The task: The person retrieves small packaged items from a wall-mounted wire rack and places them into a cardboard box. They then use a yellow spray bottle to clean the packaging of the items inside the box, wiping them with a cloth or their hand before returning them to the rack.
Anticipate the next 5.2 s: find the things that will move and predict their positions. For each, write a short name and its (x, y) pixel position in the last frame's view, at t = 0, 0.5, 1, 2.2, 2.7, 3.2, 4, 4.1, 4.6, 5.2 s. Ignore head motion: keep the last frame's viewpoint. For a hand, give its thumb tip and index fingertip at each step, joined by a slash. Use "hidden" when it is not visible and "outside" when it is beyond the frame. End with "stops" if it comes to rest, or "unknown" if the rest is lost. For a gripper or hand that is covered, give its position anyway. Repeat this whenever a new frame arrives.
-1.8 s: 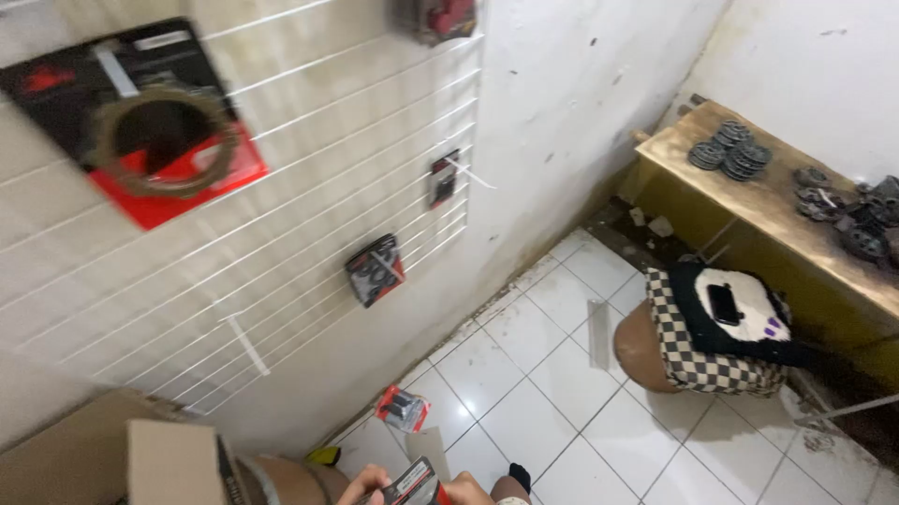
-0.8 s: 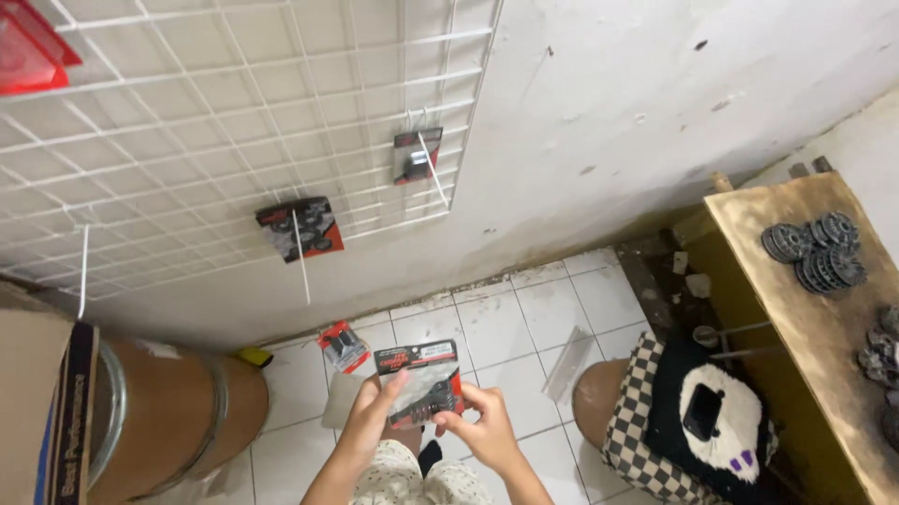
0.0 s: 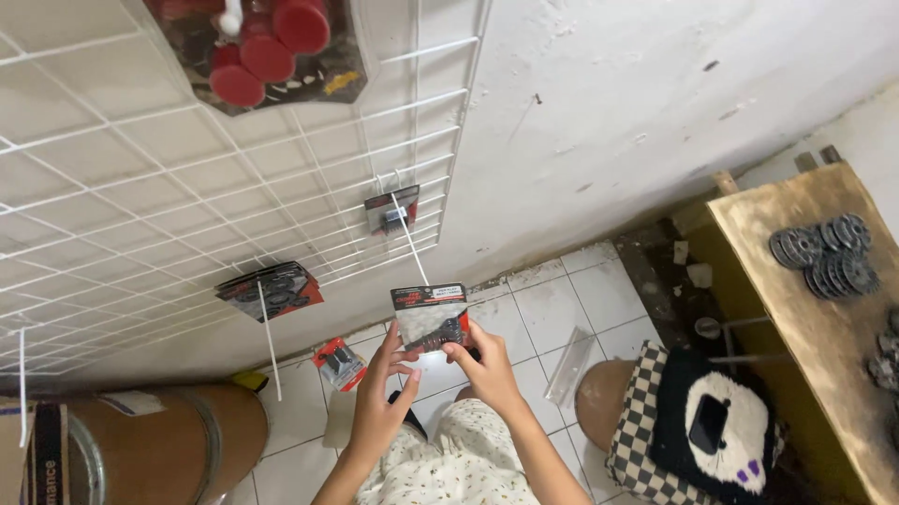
small black and red parts packet: (431, 317) (423, 302) (431, 270) (439, 286) (397, 212) (373, 236) (373, 236) (373, 236) hidden hidden
left hand: (420, 374)/(394, 323) (425, 344)/(386, 307) (434, 333)/(395, 301) (455, 325)/(404, 297) (407, 252)/(362, 222) (401, 369)/(395, 357) outside outside outside outside
right hand: (444, 346)/(446, 330) (438, 319)/(440, 309) (446, 299)/(443, 296) (456, 305)/(456, 294) (409, 227)/(423, 230) (407, 363)/(400, 370) outside outside outside outside

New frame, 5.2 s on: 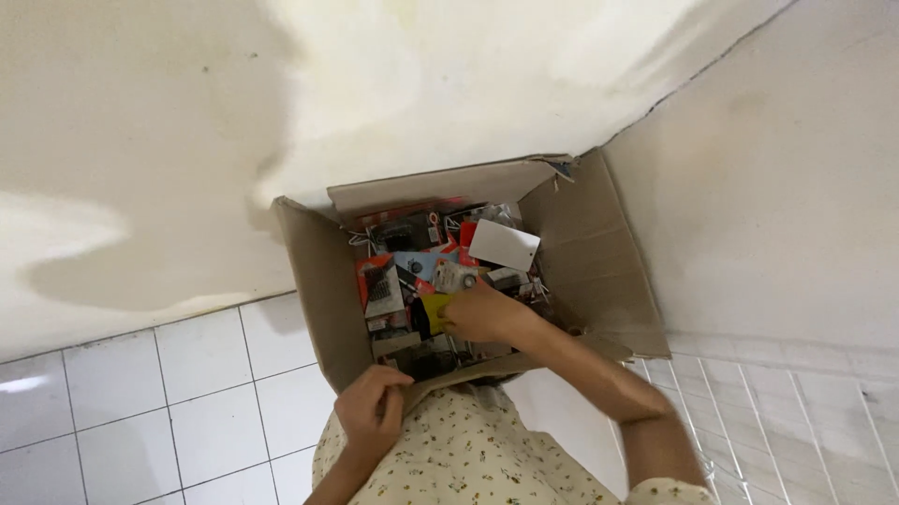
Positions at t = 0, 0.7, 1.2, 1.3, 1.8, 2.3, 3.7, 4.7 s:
yellow spray bottle with black nozzle: (437, 311) (456, 263) (433, 281) (432, 283) (476, 311) (462, 288) (442, 313) (449, 312)
black blister pack with white card back: (414, 230) (414, 230) (409, 275) (413, 300) (434, 313) (403, 289) (382, 280) (372, 275)
left hand: (390, 380)/(402, 379) (386, 383)/(398, 382) (404, 364)/(406, 344) (400, 346)/(397, 313) (380, 303)/(376, 282) (373, 299)/(354, 271) (391, 310)/(354, 264) (381, 303)/(365, 272)
right hand: (449, 327)/(452, 319) (443, 268)/(440, 238) (435, 298)/(428, 277) (444, 295)/(425, 275) (471, 322)/(475, 315) (452, 295)/(444, 283) (432, 322)/(428, 279) (438, 320)/(434, 298)

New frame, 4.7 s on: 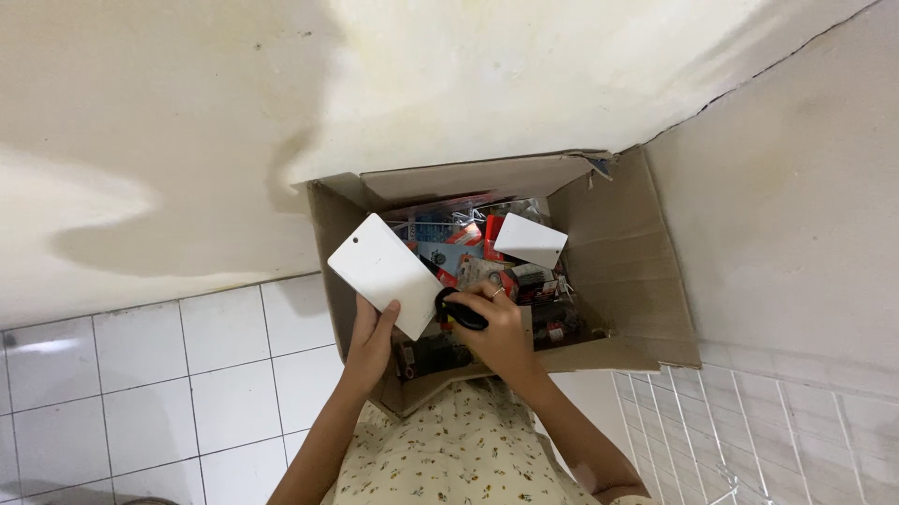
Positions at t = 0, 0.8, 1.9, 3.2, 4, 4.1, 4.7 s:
yellow spray bottle with black nozzle: (464, 313) (458, 324) (457, 312) (443, 334) (442, 321) (446, 312) (467, 303)
black blister pack with white card back: (388, 275) (385, 273) (396, 277) (429, 288) (431, 290) (430, 300) (430, 311)
left hand: (396, 302)/(381, 271) (394, 302)/(369, 268) (404, 306)/(388, 273) (434, 348)/(442, 327) (430, 347)/(438, 332) (430, 345)/(437, 335) (423, 345)/(434, 324)
right hand: (452, 320)/(448, 298) (446, 330)/(442, 303) (444, 306)/(446, 287) (422, 324)/(420, 302) (426, 307)/(425, 292) (425, 301)/(425, 287) (452, 287)/(456, 266)

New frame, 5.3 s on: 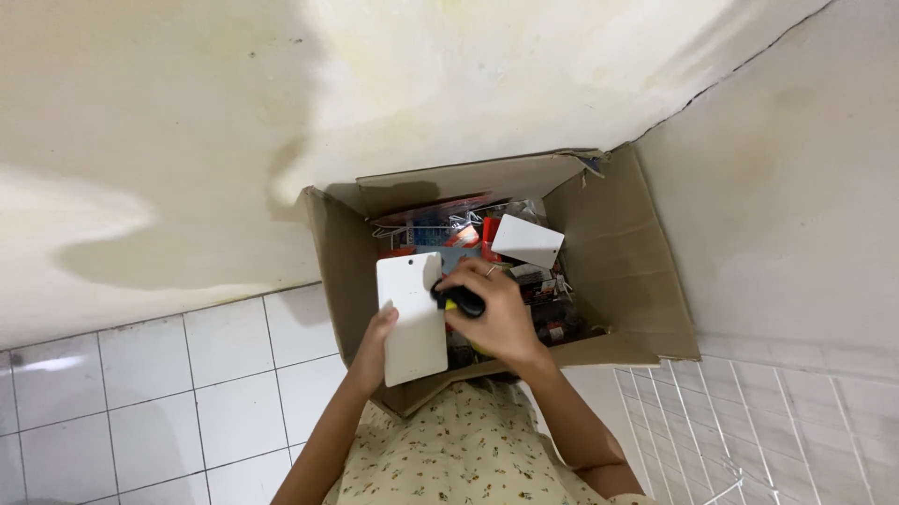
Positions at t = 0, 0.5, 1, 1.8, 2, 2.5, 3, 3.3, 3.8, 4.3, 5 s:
yellow spray bottle with black nozzle: (461, 307) (460, 297) (444, 297) (453, 298) (443, 305) (431, 314) (422, 322) (434, 312) (433, 314) (444, 312) (431, 332)
black blister pack with white card back: (412, 318) (424, 326) (425, 335) (418, 329) (423, 338) (418, 327) (415, 319) (401, 313) (392, 303) (382, 299) (378, 295)
left hand: (397, 317)/(412, 313) (397, 302)/(428, 302) (407, 306)/(438, 321) (395, 303)/(430, 313) (407, 306)/(436, 323) (398, 301)/(430, 317) (383, 298)/(413, 302) (366, 300)/(401, 296) (354, 310)/(392, 290) (344, 320)/(376, 295) (342, 318)/(377, 290)
right hand: (449, 311)/(443, 288) (450, 295)/(443, 273) (435, 299)/(428, 274) (445, 303)/(439, 279) (434, 311)/(427, 289) (423, 321)/(418, 298) (412, 326)/(408, 305) (423, 318)/(419, 294) (417, 310)/(417, 287) (427, 303)/(431, 285) (416, 338)/(414, 314)

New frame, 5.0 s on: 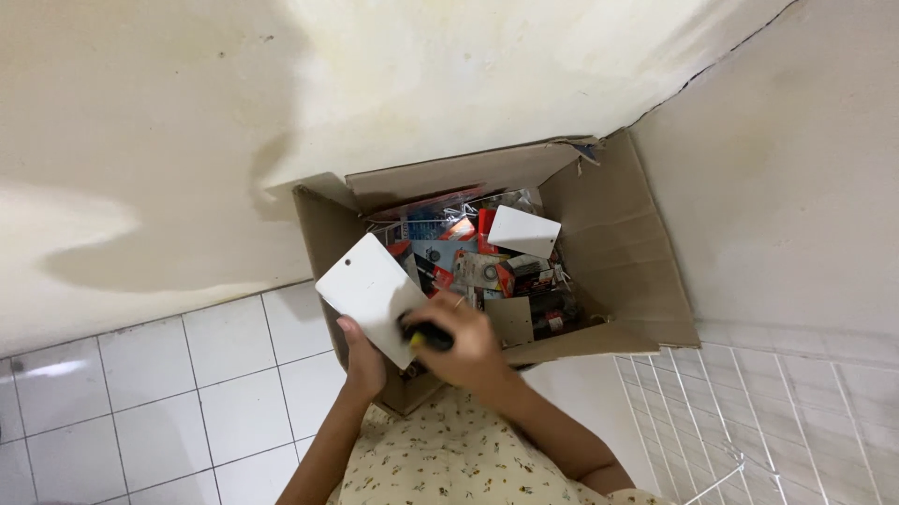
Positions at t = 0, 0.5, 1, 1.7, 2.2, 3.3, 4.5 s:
yellow spray bottle with black nozzle: (427, 338) (423, 354) (430, 361) (459, 332) (444, 328) (447, 315) (454, 305)
black blister pack with white card back: (375, 299) (374, 296) (369, 298) (375, 302) (386, 299) (400, 302) (423, 323)
left hand: (339, 324)/(375, 293) (340, 322)/(375, 295) (333, 322)/(358, 298) (340, 323)/(369, 300) (358, 327)/(385, 303) (378, 325)/(405, 307) (395, 327)/(427, 309)
right hand: (412, 344)/(409, 320) (413, 367)/(409, 340) (420, 370)/(417, 346) (446, 328)/(445, 303) (428, 329)/(426, 304) (433, 295)/(434, 272) (439, 280)/(441, 258)

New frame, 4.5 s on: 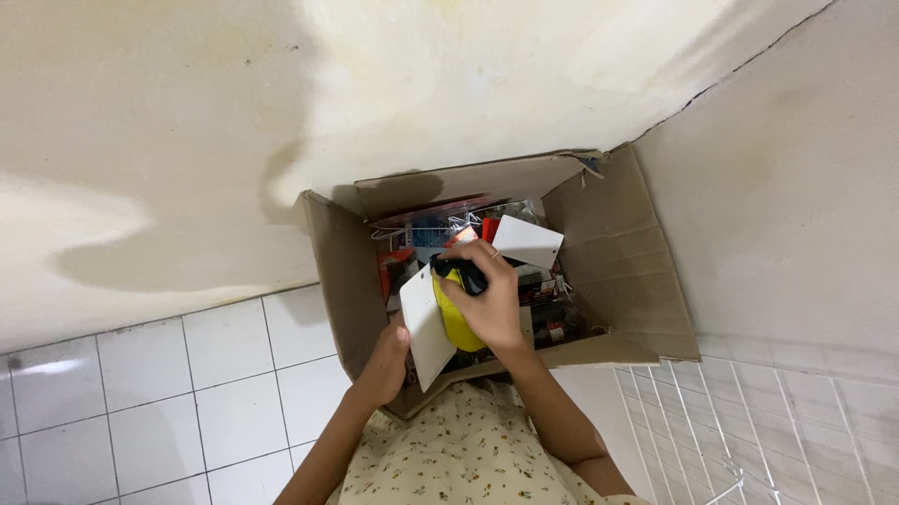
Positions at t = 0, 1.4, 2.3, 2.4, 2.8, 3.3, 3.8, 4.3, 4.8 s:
yellow spray bottle with black nozzle: (458, 304) (460, 304) (441, 342) (441, 352) (429, 346) (449, 351) (426, 375) (406, 359) (407, 350)
black blister pack with white card back: (426, 324) (428, 327) (413, 306) (408, 300) (413, 307) (383, 309) (379, 306) (374, 304) (400, 308)
left hand: (399, 327)/(429, 311) (409, 333)/(430, 304) (392, 328)/(417, 298) (386, 326)/(416, 301) (378, 322)/(416, 313) (345, 316)/(361, 302) (368, 308)/(377, 263) (343, 304)/(394, 265) (377, 312)/(409, 303)
right hand: (444, 280)/(446, 259) (448, 277)/(451, 256) (424, 323)/(420, 299) (416, 336)/(416, 315) (411, 331)/(415, 314) (424, 335)/(432, 306) (413, 369)/(400, 342) (395, 359)/(387, 333) (403, 344)/(397, 331)

